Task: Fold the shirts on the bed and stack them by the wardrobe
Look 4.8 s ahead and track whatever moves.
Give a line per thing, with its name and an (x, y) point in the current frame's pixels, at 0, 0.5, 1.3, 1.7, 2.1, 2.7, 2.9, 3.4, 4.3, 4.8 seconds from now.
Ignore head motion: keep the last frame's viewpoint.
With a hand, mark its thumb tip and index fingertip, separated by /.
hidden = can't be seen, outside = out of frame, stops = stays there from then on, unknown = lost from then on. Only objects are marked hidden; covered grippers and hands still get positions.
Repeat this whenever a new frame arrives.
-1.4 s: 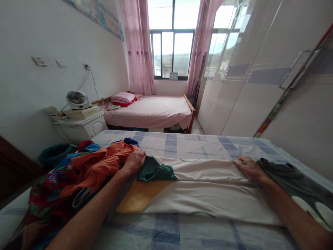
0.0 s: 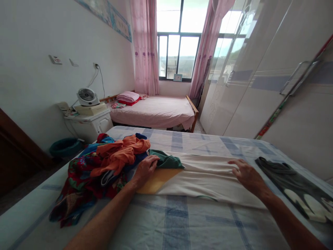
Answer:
white T-shirt with green and yellow sleeves: (197, 176) (200, 175) (202, 177) (204, 177) (202, 177) (196, 177) (196, 177) (199, 177) (207, 178) (223, 182)
left hand: (157, 161)/(162, 161) (157, 165)/(160, 165) (155, 160)/(156, 158) (153, 161)/(157, 156) (159, 166)/(156, 161) (148, 165)/(147, 164) (146, 165)/(141, 171) (158, 162)/(150, 170) (176, 159)/(175, 158) (220, 169)/(222, 169)
right hand: (234, 168)/(228, 164) (179, 172)/(176, 158) (181, 168)/(180, 164) (181, 166)/(180, 158) (172, 176)/(172, 164) (214, 172)/(213, 161) (247, 180)/(246, 173) (249, 180)/(247, 175) (212, 175)/(207, 165) (256, 171)/(244, 170)

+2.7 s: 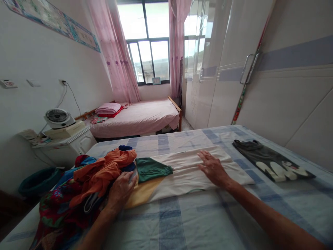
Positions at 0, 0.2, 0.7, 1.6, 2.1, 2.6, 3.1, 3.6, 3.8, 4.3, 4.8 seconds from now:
white T-shirt with green and yellow sleeves: (183, 175) (183, 175) (186, 173) (193, 172) (211, 170) (212, 167) (210, 169) (211, 169) (213, 169) (211, 163) (180, 177)
left hand: (135, 175)/(135, 174) (133, 176)/(129, 183) (144, 170)/(137, 180) (160, 162)/(160, 162) (201, 161)/(203, 160) (204, 171)/(202, 159) (207, 170)/(204, 160) (189, 159)/(187, 155) (186, 153)/(184, 152) (184, 161)/(184, 158) (150, 190)/(151, 196)
right hand: (199, 163)/(197, 154) (227, 163)/(226, 157) (228, 163)/(227, 158) (196, 167)/(191, 159) (231, 154)/(223, 155) (221, 154)/(215, 141) (212, 161)/(207, 151) (227, 152)/(227, 148) (229, 158)/(232, 156) (224, 150)/(222, 149) (190, 149)/(187, 143)

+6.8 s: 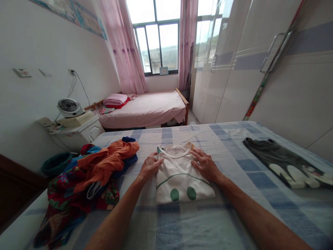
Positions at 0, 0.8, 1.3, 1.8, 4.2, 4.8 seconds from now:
white T-shirt with green and yellow sleeves: (181, 172) (179, 173) (179, 173) (179, 168) (308, 186) (308, 186)
orange T-shirt: (107, 160) (107, 160) (107, 160) (107, 160) (107, 160) (113, 157)
left hand: (162, 159)/(159, 154) (168, 172)/(161, 161) (184, 214)/(182, 184) (169, 172)/(170, 172) (160, 172)/(165, 171) (119, 161)/(119, 159)
right hand: (193, 161)/(190, 152) (188, 167)/(186, 155) (187, 194)/(182, 174) (195, 201)/(187, 204) (214, 156)/(213, 150) (202, 164)/(199, 159)

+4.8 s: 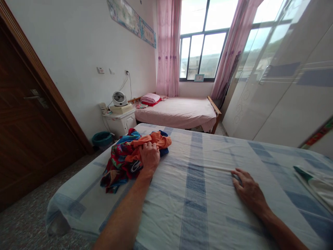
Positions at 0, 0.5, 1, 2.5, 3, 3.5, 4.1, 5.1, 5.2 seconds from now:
orange T-shirt: (152, 144) (174, 158) (185, 179) (207, 175) (226, 127) (213, 170) (217, 170) (218, 176) (217, 171)
left hand: (157, 148)/(155, 146) (196, 151)/(198, 146) (190, 159)/(190, 166) (168, 171)/(169, 175) (179, 99)/(180, 102) (173, 188)/(175, 186) (167, 178)/(170, 177) (170, 174)/(168, 177) (173, 167)/(170, 169)
right hand: (234, 178)/(230, 173) (234, 179)/(229, 173) (229, 188)/(224, 186) (281, 181)/(270, 178) (308, 117)/(313, 114) (300, 210)/(290, 202) (293, 213)/(288, 216) (303, 214)/(289, 211) (297, 195)/(282, 191)

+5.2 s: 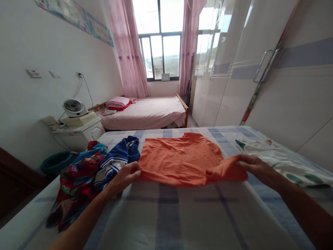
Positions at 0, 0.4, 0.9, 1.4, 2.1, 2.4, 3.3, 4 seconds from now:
orange T-shirt: (183, 161) (181, 156) (183, 165) (182, 166) (182, 164) (182, 164) (180, 168) (178, 170)
left hand: (143, 171)/(140, 174) (144, 163)/(141, 157) (140, 167)/(140, 160) (143, 164)/(139, 159) (149, 171)/(152, 161) (149, 171)/(151, 163) (148, 144)/(151, 144) (139, 161)/(142, 163)

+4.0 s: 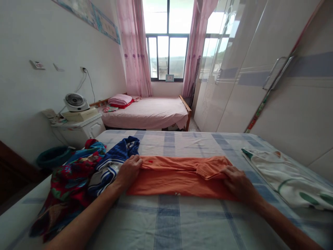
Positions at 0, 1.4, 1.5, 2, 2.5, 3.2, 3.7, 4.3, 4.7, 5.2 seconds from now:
orange T-shirt: (180, 177) (180, 178) (179, 177) (179, 176) (204, 176) (210, 181) (212, 179) (210, 177) (215, 177) (197, 152)
left hand: (138, 165)/(142, 167) (145, 163)/(142, 160) (143, 163)/(138, 164) (148, 165)/(143, 170) (194, 152)/(193, 150) (196, 180)/(197, 168) (199, 185)/(199, 171) (204, 193)/(204, 177) (196, 171)/(197, 172) (196, 139)/(196, 138)
right hand: (226, 178)/(220, 175) (214, 168)/(215, 160) (214, 169)/(215, 160) (214, 168)/(214, 160) (242, 159)/(236, 157) (228, 164)/(225, 160) (226, 161)/(224, 160) (216, 171)/(212, 160) (235, 162)/(230, 161) (237, 162)/(232, 161)

